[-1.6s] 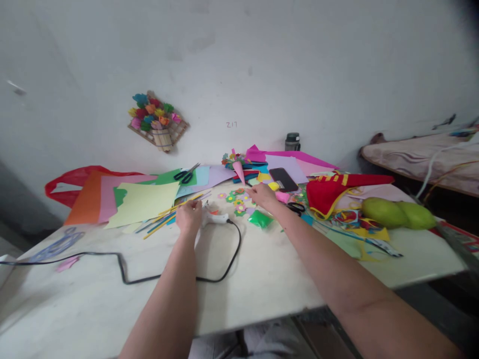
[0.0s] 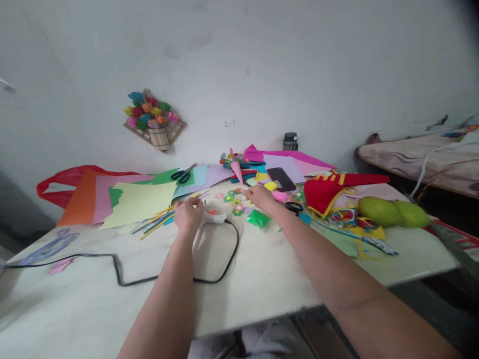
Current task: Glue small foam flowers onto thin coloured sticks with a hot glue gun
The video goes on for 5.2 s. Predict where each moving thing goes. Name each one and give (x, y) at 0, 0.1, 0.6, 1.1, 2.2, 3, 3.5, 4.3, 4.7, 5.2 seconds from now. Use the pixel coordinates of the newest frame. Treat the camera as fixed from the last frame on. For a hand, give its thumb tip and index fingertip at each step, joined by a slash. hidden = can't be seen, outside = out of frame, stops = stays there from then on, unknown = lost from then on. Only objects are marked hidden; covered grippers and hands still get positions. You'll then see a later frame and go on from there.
white hot glue gun: (210, 216) (210, 216) (210, 216) (210, 216) hidden (215, 192) (239, 179) (247, 176) (251, 174) (251, 173)
left hand: (200, 202)/(199, 202) (200, 202)/(199, 202) (201, 209)/(200, 204) (205, 220)/(200, 203) unknown
right hand: (242, 191)/(248, 199) (243, 194)/(248, 200) (249, 197)/(251, 201) (249, 199)/(251, 202) (251, 202)/(250, 203) (244, 187)/(241, 187) (238, 192)/(244, 184) unknown

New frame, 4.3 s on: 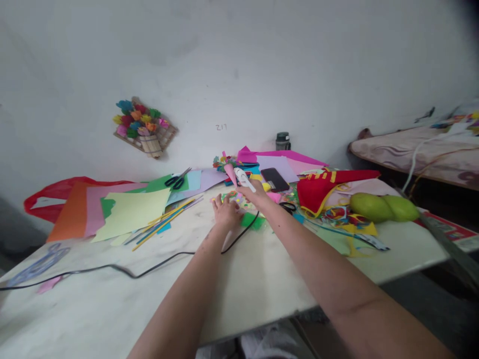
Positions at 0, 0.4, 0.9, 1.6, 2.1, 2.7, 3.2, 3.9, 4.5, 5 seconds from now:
lilac foam flower: hidden hidden (226, 200) (226, 204) (222, 204) (225, 203) (226, 207) (225, 205) (220, 203) (210, 200)
left hand: (242, 214)/(239, 210) (243, 213)/(241, 212) (231, 200)/(225, 196) (224, 204)/(221, 205) (215, 199)/(218, 202) (222, 204)/(220, 205) (224, 203)/(223, 204) (223, 206)/(221, 207) (220, 204)/(218, 206) (212, 204)/(208, 205)

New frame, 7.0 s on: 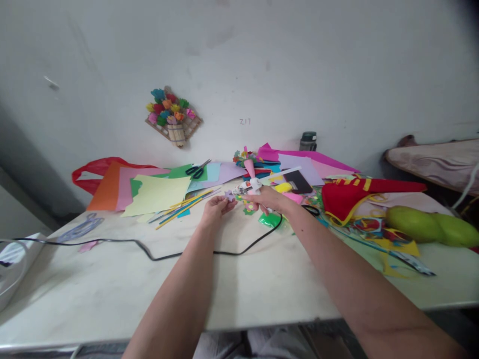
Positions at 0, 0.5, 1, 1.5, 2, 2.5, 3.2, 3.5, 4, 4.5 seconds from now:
white hot glue gun: (253, 185) (252, 185) (252, 186) (253, 185) (252, 186) (252, 186) (252, 182) (225, 197) (212, 209) (225, 215)
lilac foam flower: (231, 196) (230, 196) (230, 196) (231, 196) (230, 197) (230, 197) (212, 186) (196, 178) (213, 181) (227, 186)
left hand: (230, 199)/(227, 200) (231, 199)/(227, 200) (231, 199)/(227, 200) (231, 199)/(227, 201) (231, 199)/(227, 201) (231, 199)/(227, 200) (214, 189)/(209, 192) (199, 182)/(193, 184) (214, 184)/(209, 186) (228, 190)/(225, 192)
right hand: (243, 197)/(252, 203) (243, 199)/(253, 203) (242, 199)/(254, 203) (242, 198)/(254, 203) (243, 199)/(253, 203) (243, 198)/(252, 202) (241, 193)/(248, 197) (234, 206)/(232, 198) (214, 217)/(218, 211) (265, 200)/(265, 201)

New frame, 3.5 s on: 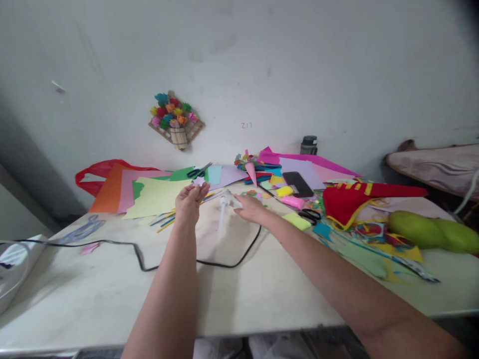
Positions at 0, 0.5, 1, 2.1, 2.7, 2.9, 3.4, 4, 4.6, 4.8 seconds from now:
white hot glue gun: (227, 200) (214, 212) (227, 218) (227, 218) (227, 218) (227, 218) hidden hidden hidden hidden
lilac foam flower: (198, 182) (215, 184) (229, 190) (240, 196) stops
small pink flower centre: hidden hidden hidden (264, 202) (252, 192) (249, 190) (243, 193) (242, 196) stops
left hand: (201, 185)/(196, 187) (216, 188)/(211, 190) (230, 193)/(227, 195) (241, 200)/(238, 200) (242, 200)/(240, 200) stops
right hand: (235, 210)/(233, 201) (216, 220)/(219, 214) (267, 204)/(266, 204) (271, 203)/(270, 204) (254, 192)/(254, 192) (249, 187)/(248, 192) (243, 192)/(242, 191) (242, 195)/(241, 193) (245, 188)/(244, 188) (243, 192)/(244, 198)

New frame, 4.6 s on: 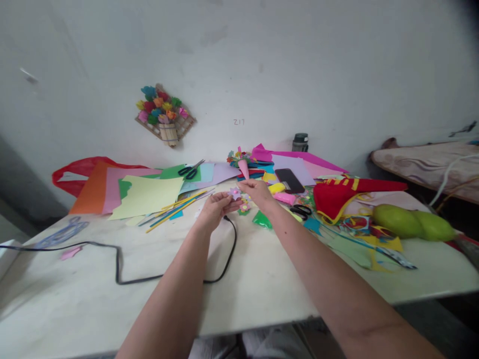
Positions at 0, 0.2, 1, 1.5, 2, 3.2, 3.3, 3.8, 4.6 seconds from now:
right hand: (238, 185)/(236, 185) (236, 189)/(237, 195) (236, 187)/(238, 194) (235, 189)/(237, 196) (244, 178)/(240, 184) (237, 186)/(237, 191) (236, 188)/(237, 192) (235, 191)/(234, 195) (233, 194)/(232, 197)

